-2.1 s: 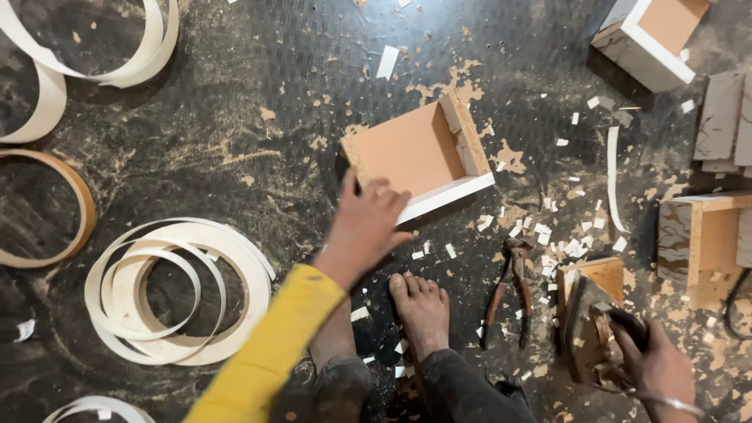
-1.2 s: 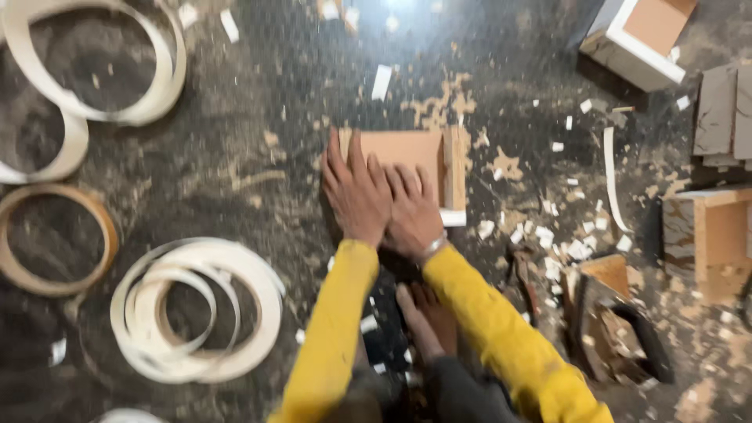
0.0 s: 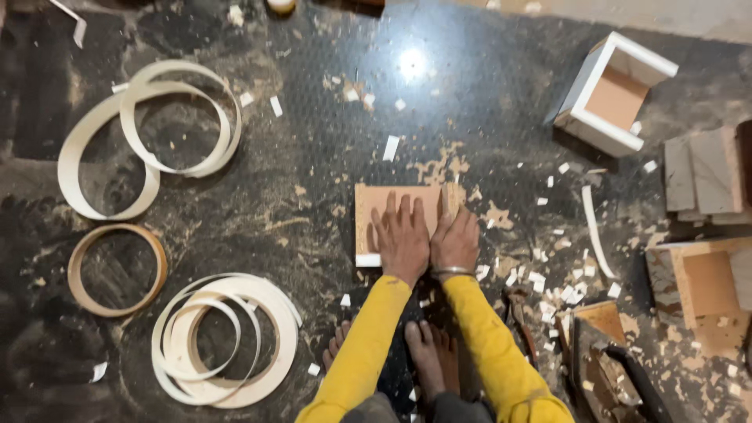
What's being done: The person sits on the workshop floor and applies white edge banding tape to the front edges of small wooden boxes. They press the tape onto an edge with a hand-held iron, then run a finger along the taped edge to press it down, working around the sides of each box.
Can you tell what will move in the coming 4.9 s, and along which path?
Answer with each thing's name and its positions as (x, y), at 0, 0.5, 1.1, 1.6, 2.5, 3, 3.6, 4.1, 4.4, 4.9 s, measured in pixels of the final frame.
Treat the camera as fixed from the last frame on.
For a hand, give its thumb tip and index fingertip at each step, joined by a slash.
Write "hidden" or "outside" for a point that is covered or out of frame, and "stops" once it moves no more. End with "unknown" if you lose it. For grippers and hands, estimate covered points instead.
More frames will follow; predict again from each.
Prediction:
three-sided wooden box: (407, 223) (408, 226) (404, 225) (395, 225) (381, 232) (390, 229) (403, 178) (407, 178) (409, 179) (413, 179)
coil of narrow white edge banding tape: (215, 340) (215, 340) (215, 340) (215, 340) (200, 346) (224, 336) (226, 329) (229, 326) (229, 328) (241, 322)
left hand: (423, 224)/(417, 198) (396, 222)/(376, 194) (372, 209)/(353, 213) (311, 190)/(302, 175) (300, 301)/(298, 295) (402, 273)/(407, 264) (392, 228)/(394, 220) (404, 228)/(407, 223) (414, 231)/(412, 229) (430, 230)/(430, 227)
right hand: (443, 209)/(457, 200) (433, 212)/(455, 217) (440, 210)/(455, 216) (426, 289)/(424, 263) (403, 294)/(400, 271) (423, 268)/(420, 259) (418, 228)/(415, 218) (433, 230)/(433, 220) (446, 227)/(447, 219) (450, 234)/(453, 222)

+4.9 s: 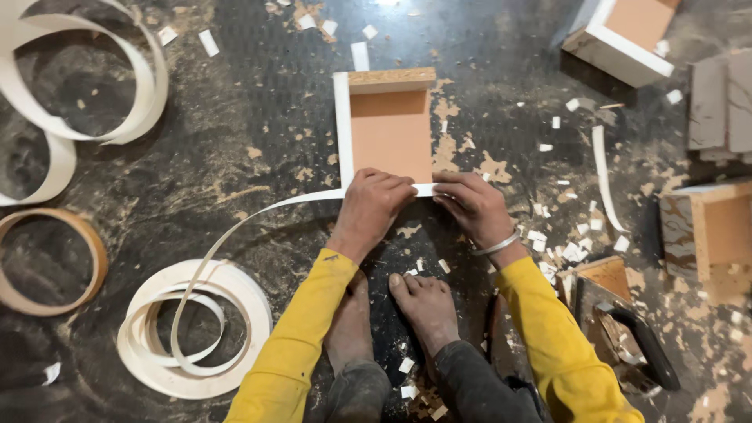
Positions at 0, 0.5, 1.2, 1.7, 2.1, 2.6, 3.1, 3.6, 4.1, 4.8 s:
black-handled iron: (620, 337) (620, 337) (620, 337) (614, 340) (607, 323) (487, 234) (470, 222) (433, 212) (412, 211) (375, 211)
coil of narrow white edge banding tape: (194, 320) (193, 316) (183, 320) (170, 336) (152, 351) (160, 340) (155, 335) (164, 328) stops
left hand: (412, 198)/(412, 194) (391, 200)/(395, 195) (377, 199)/(384, 196) (385, 207)/(398, 194) (388, 214)/(397, 201) (383, 209)/(391, 200) (371, 205)/(382, 191) (385, 201)/(375, 185) (340, 212)/(344, 205) (323, 202)/(322, 194)
right hand: (438, 201)/(440, 186) (436, 196)/(438, 187) (482, 216)/(490, 193) (637, 345)/(661, 345) (607, 321)/(617, 308) (496, 214)/(505, 213) (465, 200)/(480, 195) (421, 195)/(438, 176) (398, 196)/(424, 182) (356, 201)/(380, 186)

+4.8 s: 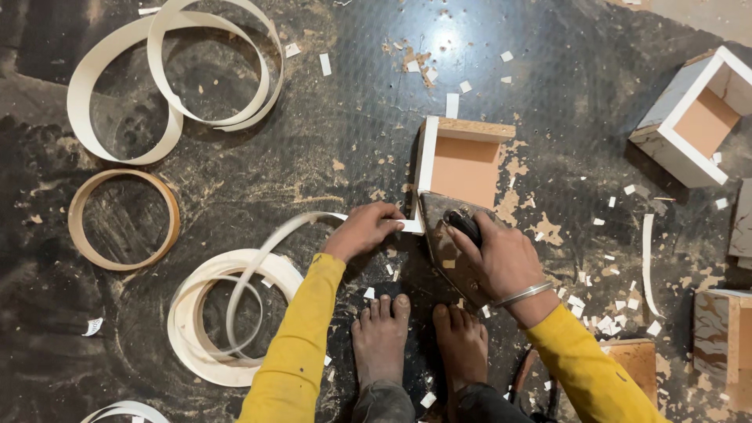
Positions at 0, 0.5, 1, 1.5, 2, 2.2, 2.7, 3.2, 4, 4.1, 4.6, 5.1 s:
black-handled iron: (461, 244) (447, 237) (447, 235) (466, 242) (437, 227) (453, 232) (448, 232) (518, 245) (643, 404) (648, 406) (660, 400) (660, 400)
coil of narrow white edge banding tape: (233, 308) (237, 306) (241, 307) (248, 306) (253, 301) (256, 301) (256, 305) (260, 303) (271, 298) stops
left hand: (402, 225)/(399, 217) (393, 226)/(384, 220) (394, 226)/(372, 225) (405, 227)/(375, 219) (377, 216)/(373, 223) (391, 223)/(375, 224) (397, 217)/(375, 218) (409, 228)/(371, 226) (428, 249)/(410, 189) (447, 248)/(441, 198) (467, 234)/(465, 223) (463, 235)/(462, 224)
right hand: (453, 232)/(473, 223) (436, 225)/(457, 216) (435, 221)/(455, 214) (459, 237)/(476, 222) (417, 218)/(438, 205) (433, 228)/(450, 206) (429, 233)/(440, 206) (512, 254)/(522, 244) (657, 400)/(673, 406) (664, 400)/(680, 418) (496, 239)/(497, 219) (493, 238)/(498, 224)

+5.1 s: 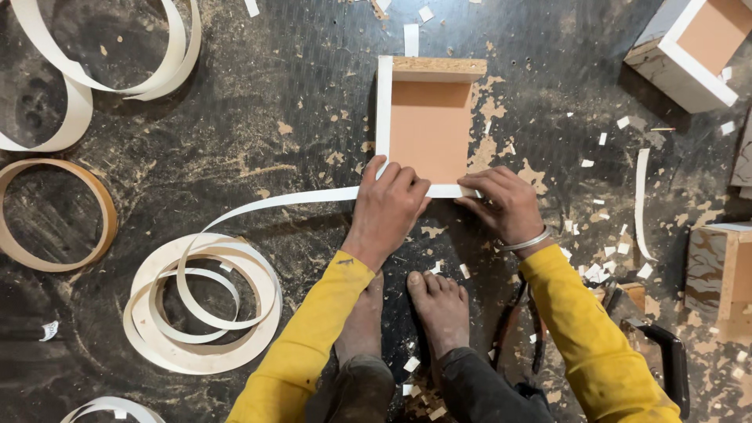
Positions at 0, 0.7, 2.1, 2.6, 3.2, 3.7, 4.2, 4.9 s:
left hand: (425, 200)/(422, 188) (393, 200)/(387, 182) (399, 119)/(379, 95) (401, 114)/(377, 90) (340, 108)/(361, 93) (372, 183)/(363, 181) (381, 195)/(370, 185) (381, 201)/(376, 195)
right hand: (461, 199)/(465, 183) (460, 201)/(464, 182) (473, 160)/(494, 120) (427, 142)/(451, 115) (419, 146)/(441, 120) (423, 145)/(443, 118) stops

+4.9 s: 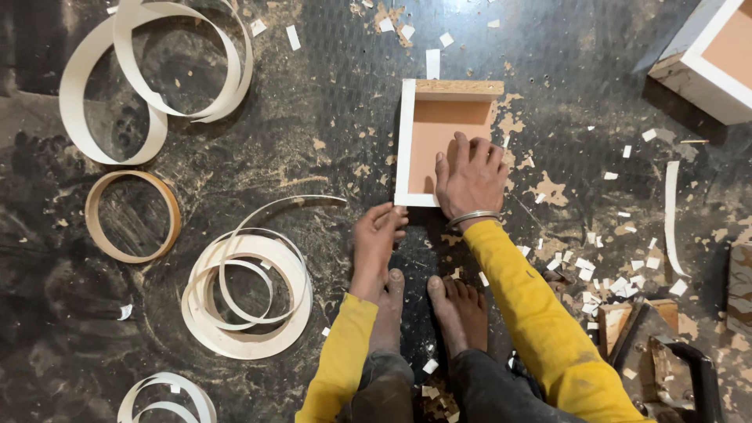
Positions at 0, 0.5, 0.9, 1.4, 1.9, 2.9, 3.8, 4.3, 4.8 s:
three-sided wooden box: (449, 143) (449, 144) (450, 142) (448, 141) (449, 143) (450, 146) (437, 163) (433, 156) (426, 160)
black-handled iron: (660, 364) (660, 364) (660, 364) (660, 364) (660, 364) (660, 364) (654, 367) (613, 269) (492, 184)
left hand: (400, 209)/(397, 203) (399, 206)/(401, 211) (398, 204)/(401, 211) (397, 207)/(402, 212) (395, 208)/(400, 210) (373, 220)/(372, 226) (460, 217)/(454, 200) (457, 213)/(443, 192) (447, 214)/(438, 191)
right hand: (440, 157)/(461, 133) (441, 158)/(462, 134) (441, 158)/(463, 138) (408, 197)/(419, 180) (403, 199)/(415, 189) (406, 190)/(414, 183) (678, 334)/(718, 340) (652, 260)/(658, 267) (498, 146)/(532, 146)

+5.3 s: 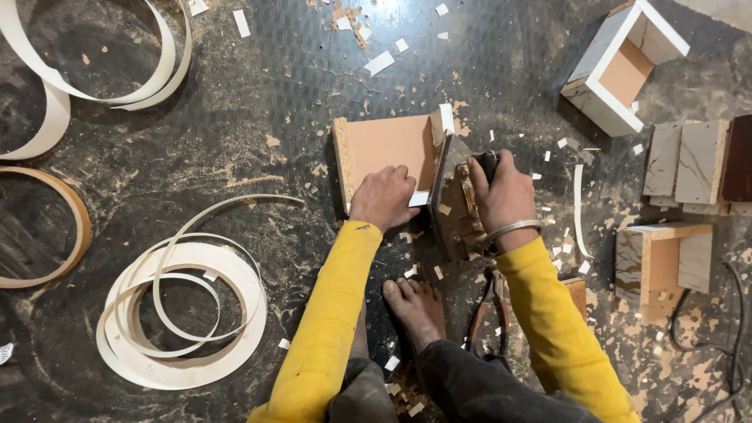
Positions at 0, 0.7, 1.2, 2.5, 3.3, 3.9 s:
black-handled iron: (464, 200) (468, 128) (461, 128) (464, 149) (596, 333) (608, 342)
left hand: (414, 212)/(403, 191) (422, 212)/(410, 189) (424, 211)/(413, 189) (425, 211)/(414, 193) (344, 172)/(362, 164) (373, 157)/(331, 146)
right hand: (471, 161)/(495, 164) (475, 66)/(508, 66) (465, 60)/(489, 72) (456, 86)/(491, 92) (458, 285)/(464, 263) (399, 156)/(413, 135)

